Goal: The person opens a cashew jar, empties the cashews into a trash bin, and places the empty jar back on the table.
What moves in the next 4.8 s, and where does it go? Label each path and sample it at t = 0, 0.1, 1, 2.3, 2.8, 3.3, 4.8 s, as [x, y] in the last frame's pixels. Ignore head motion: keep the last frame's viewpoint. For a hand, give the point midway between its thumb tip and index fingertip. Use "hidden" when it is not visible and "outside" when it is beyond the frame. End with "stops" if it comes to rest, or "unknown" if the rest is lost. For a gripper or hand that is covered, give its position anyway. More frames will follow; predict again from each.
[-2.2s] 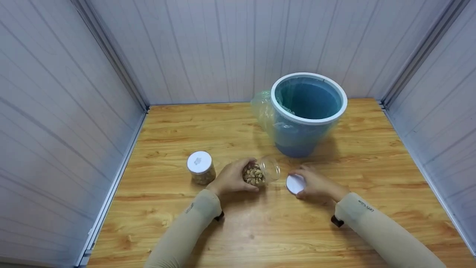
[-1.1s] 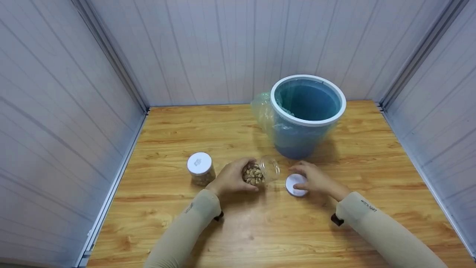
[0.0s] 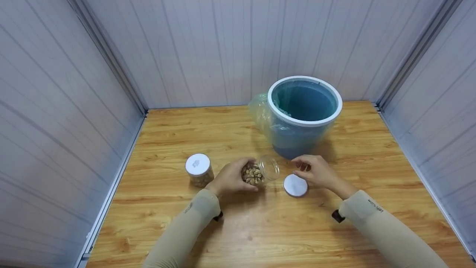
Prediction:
right hand: [290, 167] [290, 167] [292, 157] [300, 141] [305, 135] [310, 128] [333, 99]

